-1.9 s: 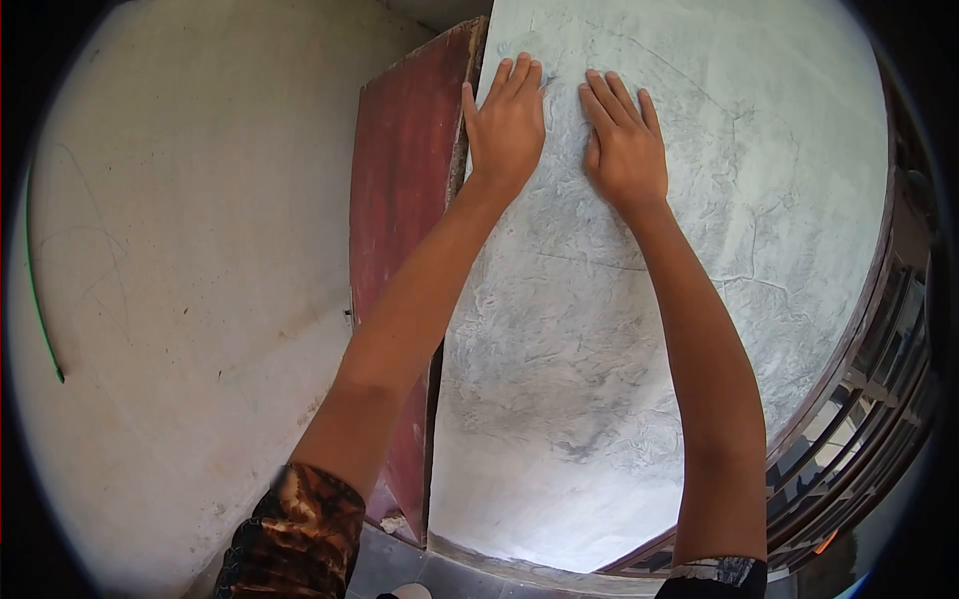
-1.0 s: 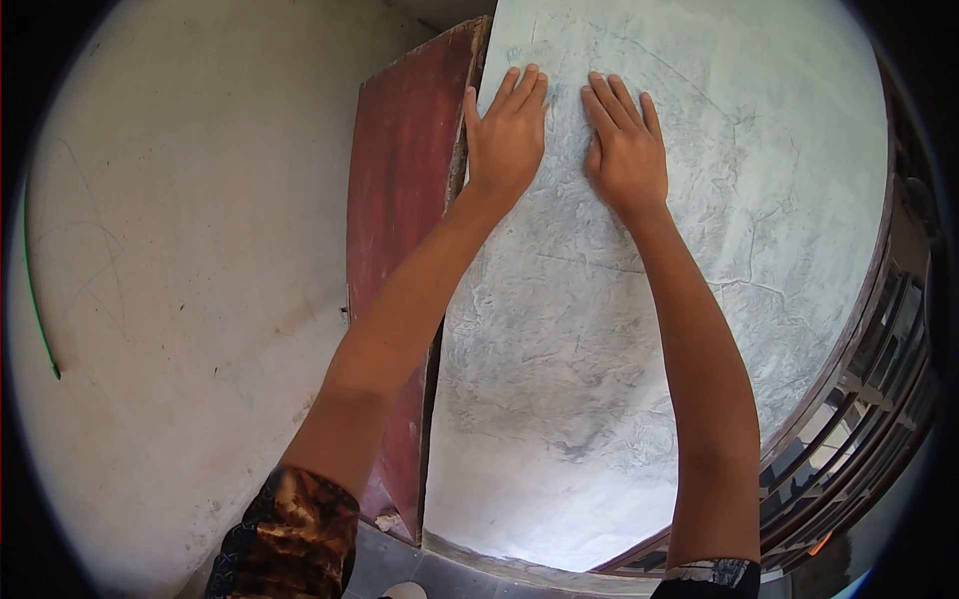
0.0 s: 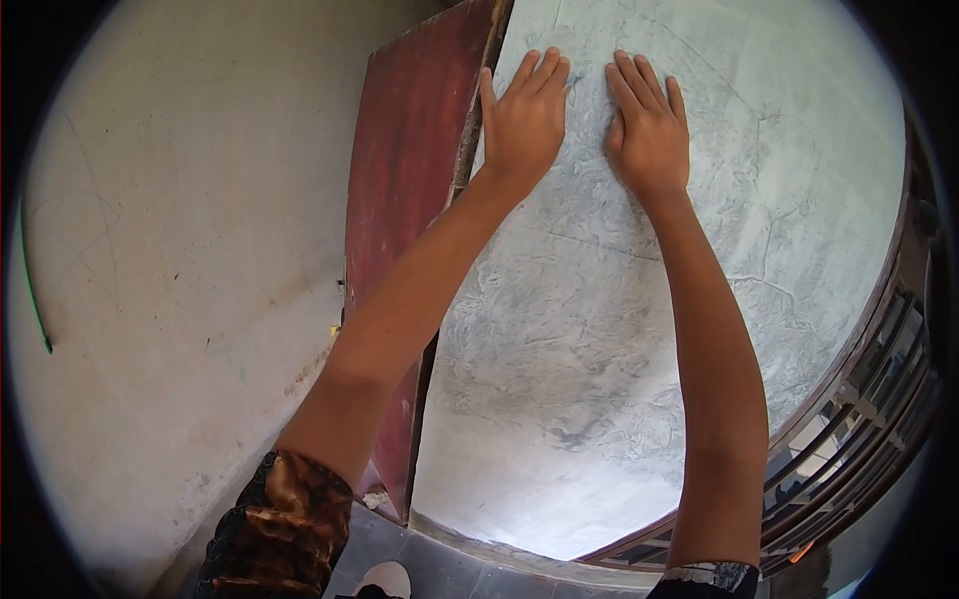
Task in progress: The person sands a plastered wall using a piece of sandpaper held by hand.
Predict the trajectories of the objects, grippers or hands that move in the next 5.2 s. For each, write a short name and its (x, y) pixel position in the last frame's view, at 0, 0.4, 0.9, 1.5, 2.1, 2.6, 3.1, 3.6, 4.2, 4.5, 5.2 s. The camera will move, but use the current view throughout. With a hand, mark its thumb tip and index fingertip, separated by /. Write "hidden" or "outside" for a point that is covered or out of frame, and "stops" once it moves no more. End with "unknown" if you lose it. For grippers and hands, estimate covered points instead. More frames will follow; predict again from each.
small blue-grey sandpaper piece: (565, 58) (563, 52) (561, 79) (558, 112) (573, 73) (573, 76) (574, 80) (582, 54) (574, 59) (570, 62) (566, 64)
left hand: (562, 97)/(566, 70) (556, 68)/(560, 42) (563, 72)/(568, 44) (546, 113)/(558, 86) (566, 90)/(573, 65) (571, 123)/(577, 96) (564, 92)/(567, 63) (571, 77)/(572, 50) (559, 116)/(566, 87) (562, 64)/(560, 40) (554, 79)/(562, 54)

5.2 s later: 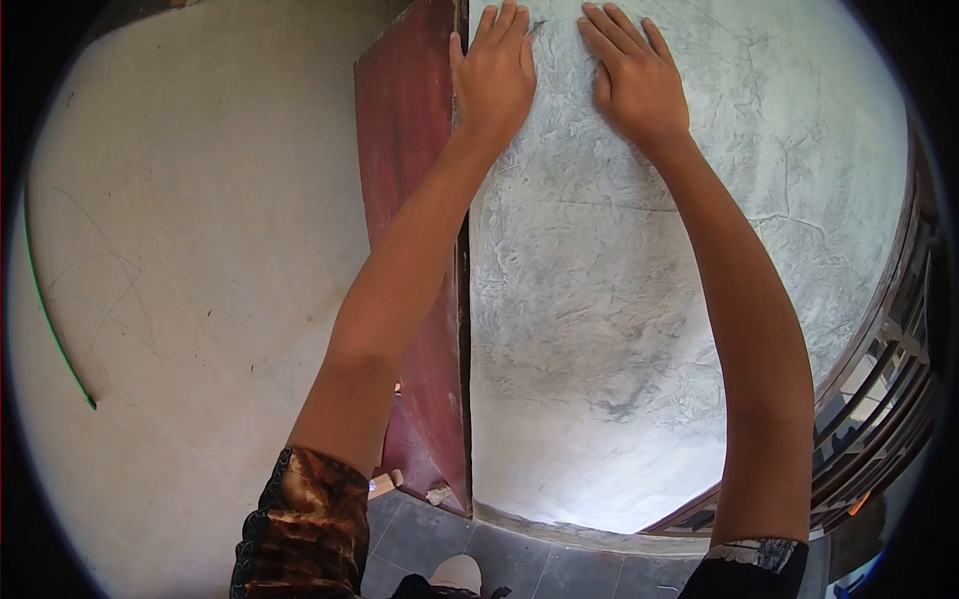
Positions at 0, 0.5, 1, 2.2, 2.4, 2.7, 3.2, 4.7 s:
small blue-grey sandpaper piece: (535, 28) (537, 25) (542, 65) (543, 76) (543, 78) (544, 76) (555, 73) hidden
left hand: (527, 46)/(528, 19) (533, 36)/(531, 7) (535, 64)/(534, 36) (532, 30)/(530, 3) (534, 80)/(538, 48) (535, 66)/(534, 38) (547, 73)/(546, 46) (543, 82)/(544, 52)

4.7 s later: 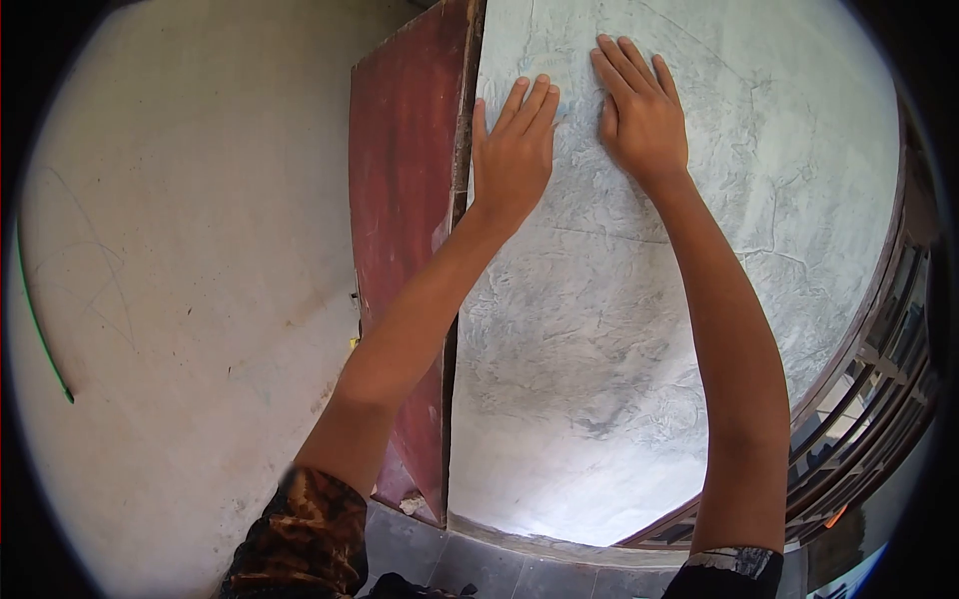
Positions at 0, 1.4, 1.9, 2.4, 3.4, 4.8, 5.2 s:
left hand: (550, 109)/(555, 80) (525, 68)/(530, 37) (521, 59)/(529, 30) (520, 93)/(529, 63) (530, 57)/(535, 29) (533, 103)/(542, 75) (533, 110)/(539, 81)

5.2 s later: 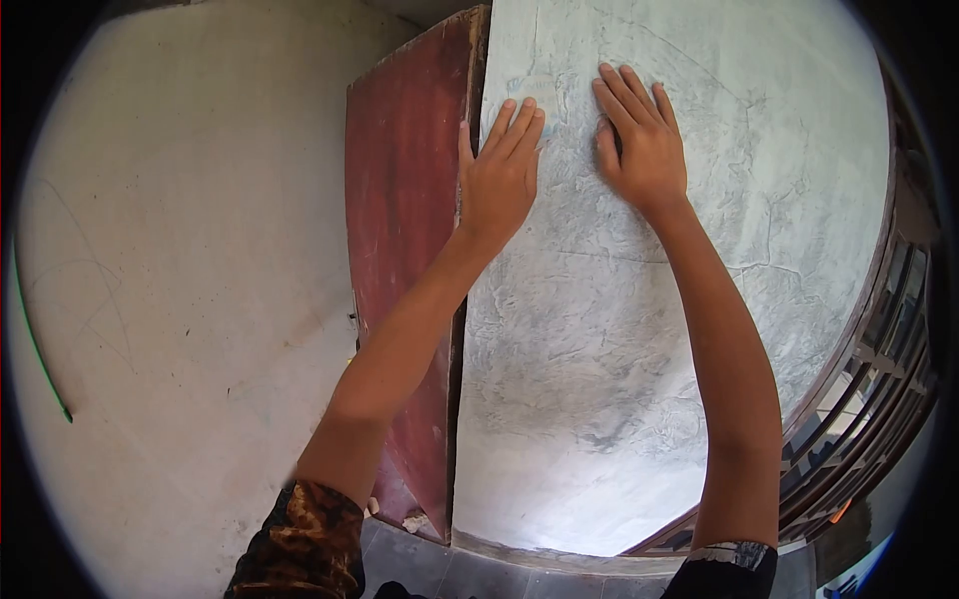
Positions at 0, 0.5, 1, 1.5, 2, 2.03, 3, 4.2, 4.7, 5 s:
small blue-grey sandpaper piece: hidden (551, 80) hidden hidden hidden hidden (548, 59) (551, 50) (551, 77) (558, 63)
left hand: (537, 135)/(543, 106) (543, 94)/(549, 66) (550, 74)/(549, 44) (549, 83)/(537, 56) (560, 121)/(551, 92) (559, 122)/(550, 93) (545, 82)/(537, 52) (545, 70)/(540, 41) (547, 86)/(550, 56) (547, 77)/(552, 47)
right hand: (609, 122)/(597, 82) (609, 122)/(597, 82) (610, 121)/(597, 83) (607, 120)/(593, 82) (607, 121)/(593, 82) (606, 121)/(592, 82) (595, 100)/(580, 59) (601, 106)/(583, 63) (605, 106)/(586, 65) unknown

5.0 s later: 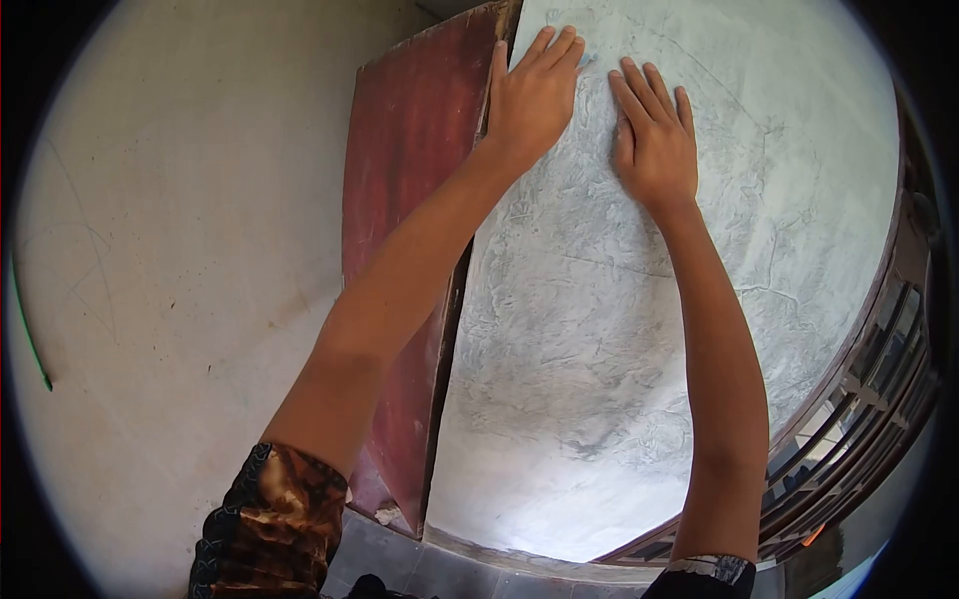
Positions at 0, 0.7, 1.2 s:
small blue-grey sandpaper piece: (584, 66) (581, 96) (579, 117)
left hand: (572, 79)/(580, 50) (564, 142)/(577, 111) (568, 134)/(580, 105)

